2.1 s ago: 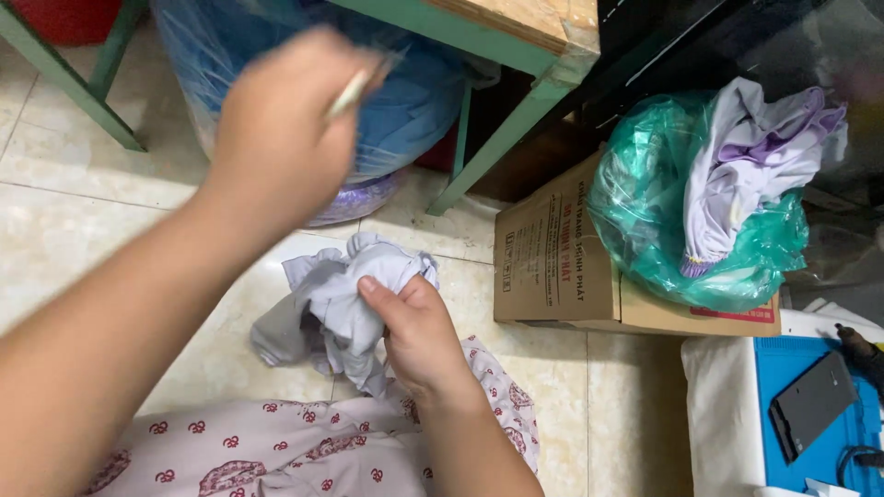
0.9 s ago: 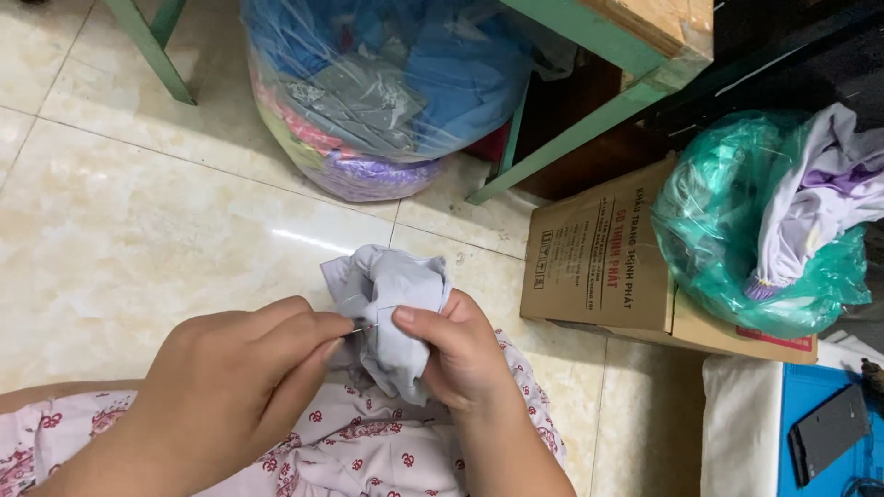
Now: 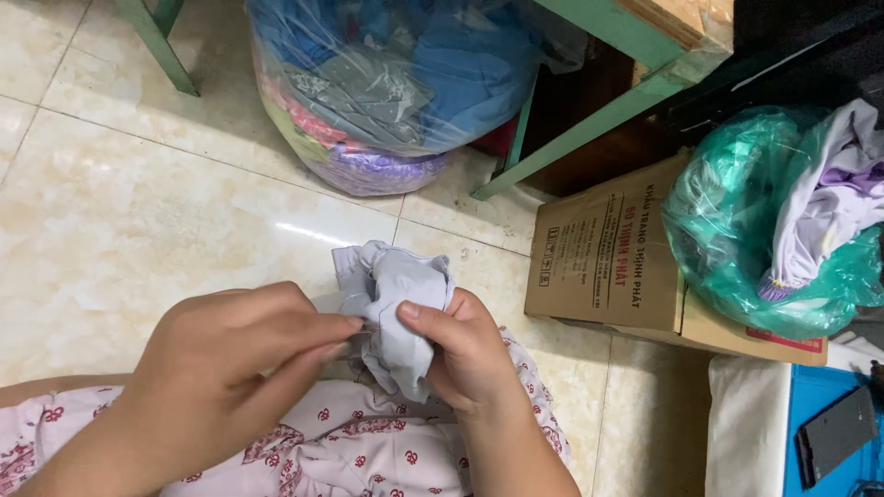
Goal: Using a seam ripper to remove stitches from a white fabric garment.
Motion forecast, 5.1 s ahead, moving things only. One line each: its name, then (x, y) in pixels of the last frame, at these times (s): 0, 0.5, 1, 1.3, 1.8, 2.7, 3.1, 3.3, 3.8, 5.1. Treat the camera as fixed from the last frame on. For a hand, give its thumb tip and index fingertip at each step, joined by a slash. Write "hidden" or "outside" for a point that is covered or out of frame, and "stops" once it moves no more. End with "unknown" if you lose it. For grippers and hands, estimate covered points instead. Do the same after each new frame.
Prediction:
cream-handled seam ripper: (345, 340) (354, 320) (354, 321) (355, 319) (355, 320) (330, 313) (321, 316) (344, 327) (355, 328) (351, 324)
left hand: (329, 343)/(357, 324) (336, 331)/(354, 316) (336, 330)/(354, 318) (333, 328)/(357, 316) (333, 328)/(355, 318) (361, 325)/(357, 314) (356, 321)/(348, 335) (341, 343)/(358, 310) (340, 340)/(355, 322) (342, 331)/(360, 319)
right hand: (402, 312)/(388, 309) (406, 309)/(387, 293) (407, 307)/(389, 293) (408, 307)/(387, 291) (409, 304)/(386, 283) (404, 308)/(387, 298) (389, 333)/(381, 314) (397, 322)/(389, 310) (403, 320)/(390, 303) (404, 313)/(395, 306)

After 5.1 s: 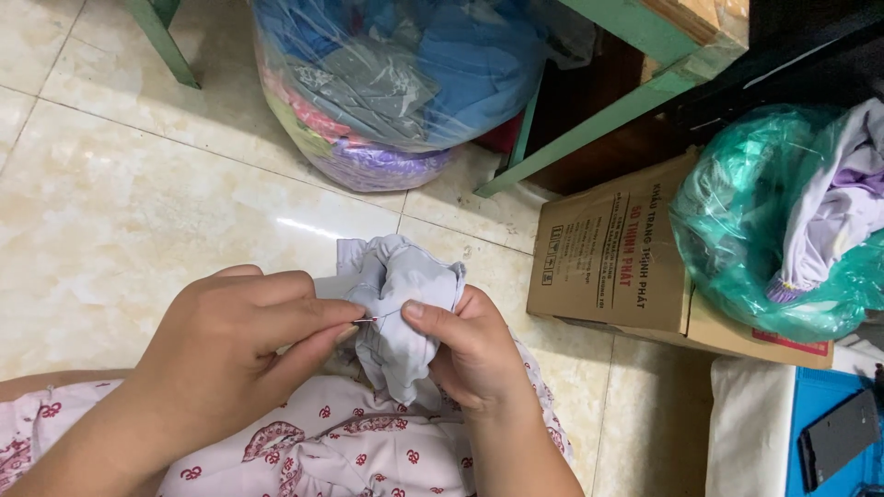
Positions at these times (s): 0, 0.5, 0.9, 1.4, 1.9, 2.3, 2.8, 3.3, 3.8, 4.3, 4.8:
cream-handled seam ripper: (355, 322) (340, 340) (355, 322) (288, 363) (351, 329) (351, 327) (281, 359) (352, 338) (350, 329) (286, 369) (351, 332)
left hand: (345, 329)/(364, 317) (340, 342)/(367, 328) (344, 329)/(363, 317) (346, 359)/(373, 351) (340, 334)/(361, 325) (338, 334)/(360, 324) (342, 349)/(366, 341) (346, 344)/(362, 337) (338, 335)/(356, 327) (349, 364)/(367, 364) (336, 338)/(351, 330)

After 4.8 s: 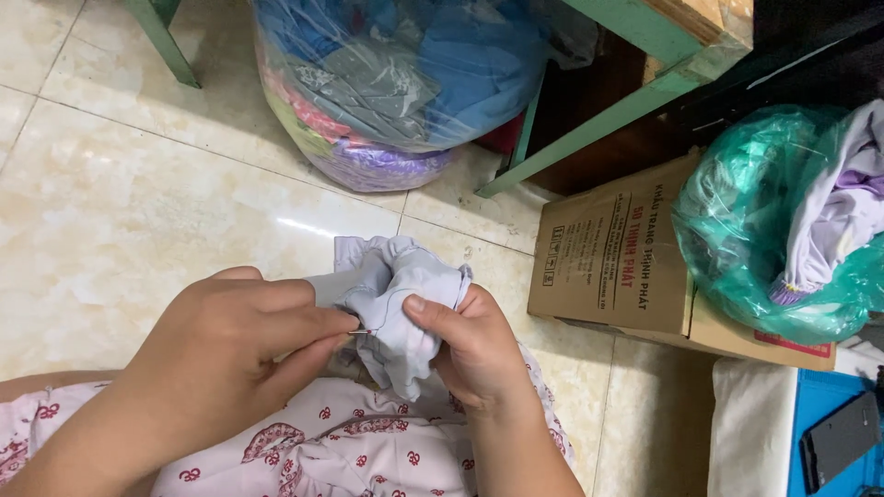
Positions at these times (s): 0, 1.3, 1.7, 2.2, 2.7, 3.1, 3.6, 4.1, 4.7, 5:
cream-handled seam ripper: (352, 333) (353, 334) (281, 362) (322, 304) (358, 328) (358, 326) (355, 323) (287, 356) (357, 327) (278, 353)
left hand: (337, 339)/(352, 331) (339, 345)/(353, 336) (341, 371)/(364, 358) (363, 311)/(348, 336) (344, 346)/(358, 325) (344, 339)/(355, 321) (342, 334)/(358, 323) (344, 356)/(370, 349) (348, 335)/(364, 324) (339, 349)/(362, 340)
right hand: (410, 304)/(402, 299) (408, 305)/(399, 298) (404, 305)/(391, 319) (378, 349)/(362, 307) (402, 320)/(398, 308) stops

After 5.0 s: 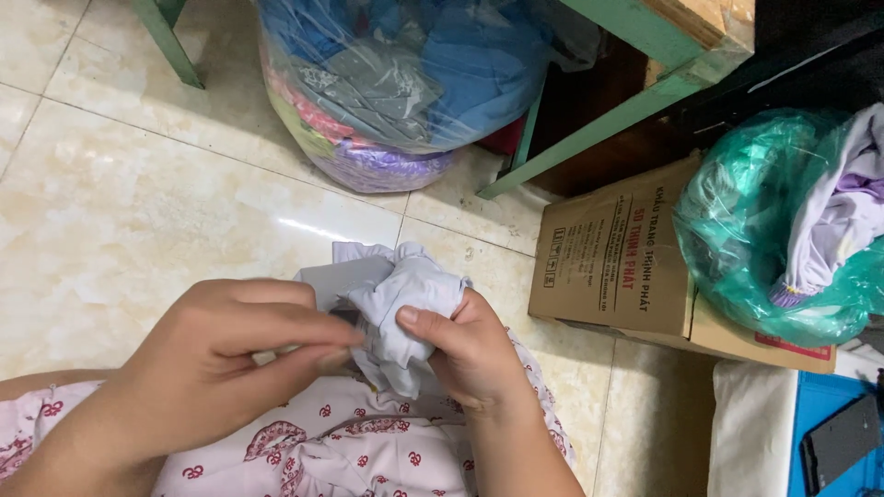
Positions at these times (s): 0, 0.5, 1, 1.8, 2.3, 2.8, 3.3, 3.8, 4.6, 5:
cream-handled seam ripper: (276, 355) (357, 328) (350, 330) (356, 335) (352, 331) (354, 333) (281, 357) (351, 329) (352, 327) (357, 333)
left hand: (338, 351)/(361, 342) (345, 334)/(362, 327) (339, 336)/(360, 327) (350, 339)/(366, 333) (342, 338)/(360, 332) (346, 340)/(361, 334) (340, 360)/(369, 354) (344, 336)/(358, 329) (341, 336)/(355, 331) (348, 338)/(360, 333)

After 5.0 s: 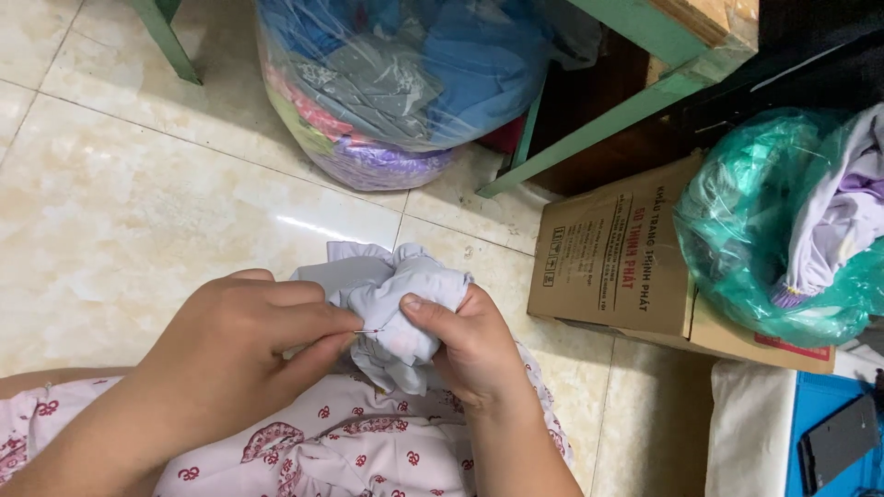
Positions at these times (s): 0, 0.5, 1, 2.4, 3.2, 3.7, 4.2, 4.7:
cream-handled seam ripper: (358, 333) (354, 331) (355, 330) (331, 344) (354, 329) (304, 295) (301, 295) (356, 329)
left hand: (349, 337)/(361, 333) (342, 338)/(356, 333) (341, 338)/(354, 335) (340, 347)/(357, 347) (341, 335)/(352, 335) (347, 329)/(361, 291) (342, 296)/(323, 324) (339, 344)/(357, 324)
right hand: (408, 305)/(401, 297) (408, 300)/(401, 293) (408, 302)/(403, 299) (409, 295)/(397, 292) (408, 294)/(400, 289) (397, 302)/(394, 312) (377, 356)/(367, 319) (403, 309)/(390, 293)

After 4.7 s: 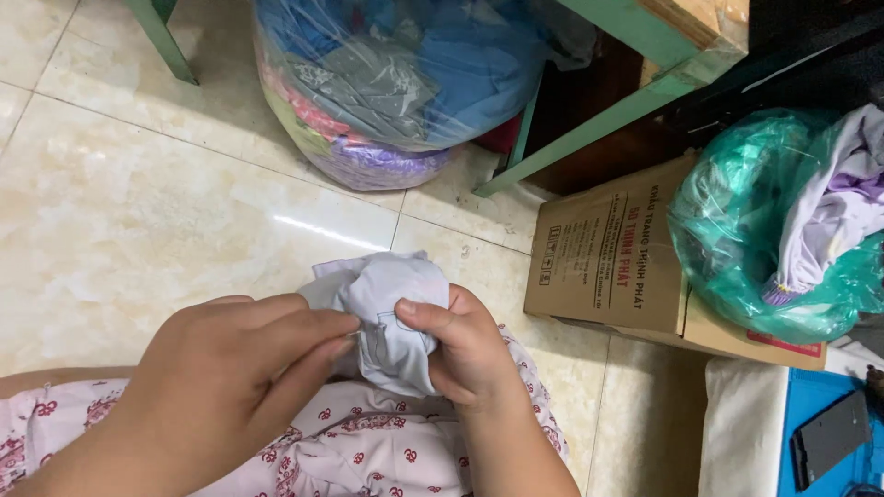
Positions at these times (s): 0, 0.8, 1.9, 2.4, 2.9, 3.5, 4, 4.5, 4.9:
cream-handled seam ripper: (354, 333) (354, 322) (352, 318) (315, 320) (334, 318) (310, 328) (361, 323) (357, 326) (308, 336)
left hand: (336, 348)/(354, 328) (340, 335)/(353, 321) (346, 325)/(361, 317) (352, 317)/(369, 318) (369, 334)/(358, 323) (340, 334)/(356, 305) (340, 341)/(356, 323) (334, 343)/(351, 326) (349, 341)/(375, 328)
right hand: (401, 311)/(388, 295) (407, 310)/(387, 289) (409, 306)/(391, 289) (410, 304)/(392, 292) (413, 298)/(393, 296) (405, 316)/(386, 291) (407, 314)/(389, 292) (403, 320)/(394, 313) (412, 320)/(395, 303)

